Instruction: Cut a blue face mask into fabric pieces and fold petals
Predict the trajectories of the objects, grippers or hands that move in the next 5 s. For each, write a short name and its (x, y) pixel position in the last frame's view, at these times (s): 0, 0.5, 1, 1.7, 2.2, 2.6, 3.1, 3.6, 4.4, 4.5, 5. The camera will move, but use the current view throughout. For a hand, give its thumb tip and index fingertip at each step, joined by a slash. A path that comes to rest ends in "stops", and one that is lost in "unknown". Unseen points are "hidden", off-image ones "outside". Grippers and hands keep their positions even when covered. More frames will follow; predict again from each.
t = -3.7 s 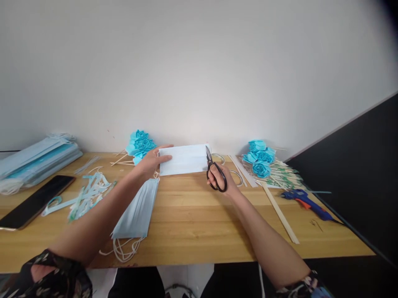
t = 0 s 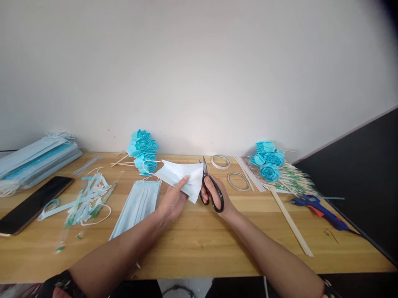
light blue face mask: (182, 176) (183, 176) (182, 176) (175, 171) (167, 164) (167, 154) (171, 153) (174, 155) stops
black-handled scissors: (209, 184) (209, 183) (209, 184) (206, 186) (202, 191) (202, 191) stops
left hand: (188, 176)/(190, 171) (188, 175)/(190, 171) (188, 175)/(190, 170) (183, 170)/(184, 165) (176, 163)/(175, 160) (178, 155)/(175, 153) (180, 157)/(178, 153) (182, 159)/(181, 156) stops
right hand: (205, 177)/(205, 188) (205, 177)/(206, 189) (205, 176)/(206, 188) (201, 178)/(200, 188) (198, 185)/(189, 186) (196, 187)/(188, 187) (198, 184)/(190, 183) stops

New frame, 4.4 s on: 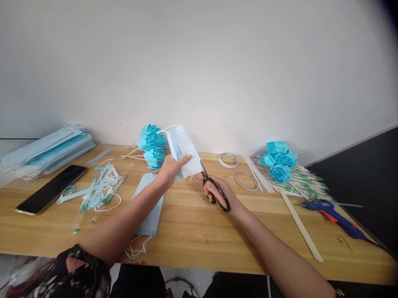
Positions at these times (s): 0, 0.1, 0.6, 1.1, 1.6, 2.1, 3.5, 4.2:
light blue face mask: (183, 151) (183, 151) (183, 151) (182, 150) (182, 151) (183, 151) (187, 158) (189, 158)
left hand: (193, 155)/(190, 153) (193, 155)/(190, 153) (193, 155)/(189, 153) (192, 155)/(189, 152) (191, 155)/(189, 152) (193, 156)/(191, 154) (197, 161)/(194, 162) (194, 157)/(195, 160)
right hand: (205, 181)/(198, 180) (205, 181)/(198, 179) (205, 180)/(199, 180) (205, 180)/(198, 179) (205, 180)/(198, 179) (204, 181)/(199, 180) (204, 182)/(199, 184) (206, 180)/(206, 190)

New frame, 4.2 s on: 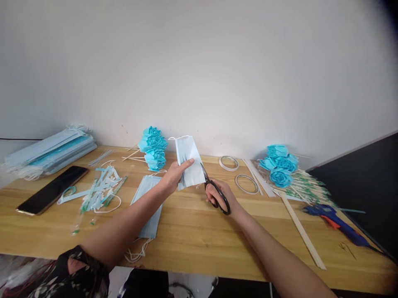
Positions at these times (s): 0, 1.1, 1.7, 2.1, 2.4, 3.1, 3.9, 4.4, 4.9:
light blue face mask: (189, 161) (189, 162) (189, 162) (189, 162) (189, 161) (189, 162) (194, 167) stops
left hand: (194, 160)/(195, 163) (195, 162)/(193, 163) (195, 162)/(193, 162) (195, 162)/(193, 163) (195, 162)/(193, 162) (197, 164)/(195, 162) (203, 171)/(201, 170) stops

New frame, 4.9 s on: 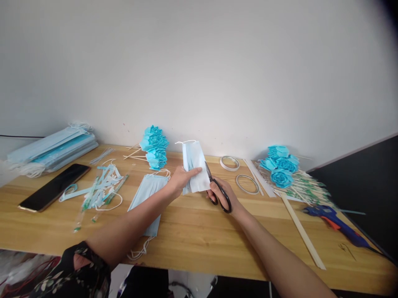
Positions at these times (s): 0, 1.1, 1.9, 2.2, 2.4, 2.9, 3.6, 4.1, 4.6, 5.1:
black-handled scissors: (215, 186) (215, 186) (215, 185) (216, 185) (215, 185) (214, 187) (209, 179) stops
left hand: (203, 169)/(201, 169) (203, 169)/(201, 169) (204, 168)/(201, 169) (203, 167)/(201, 168) (197, 161)/(198, 162) (200, 165)/(197, 165) (195, 161)/(193, 163) (198, 165)/(194, 168) stops
right hand: (210, 181)/(212, 192) (208, 181)/(213, 191) (208, 181)/(214, 191) (208, 180)/(214, 191) (208, 180)/(215, 191) (210, 182)/(208, 191) (202, 173)/(202, 184) (202, 178)/(200, 185) stops

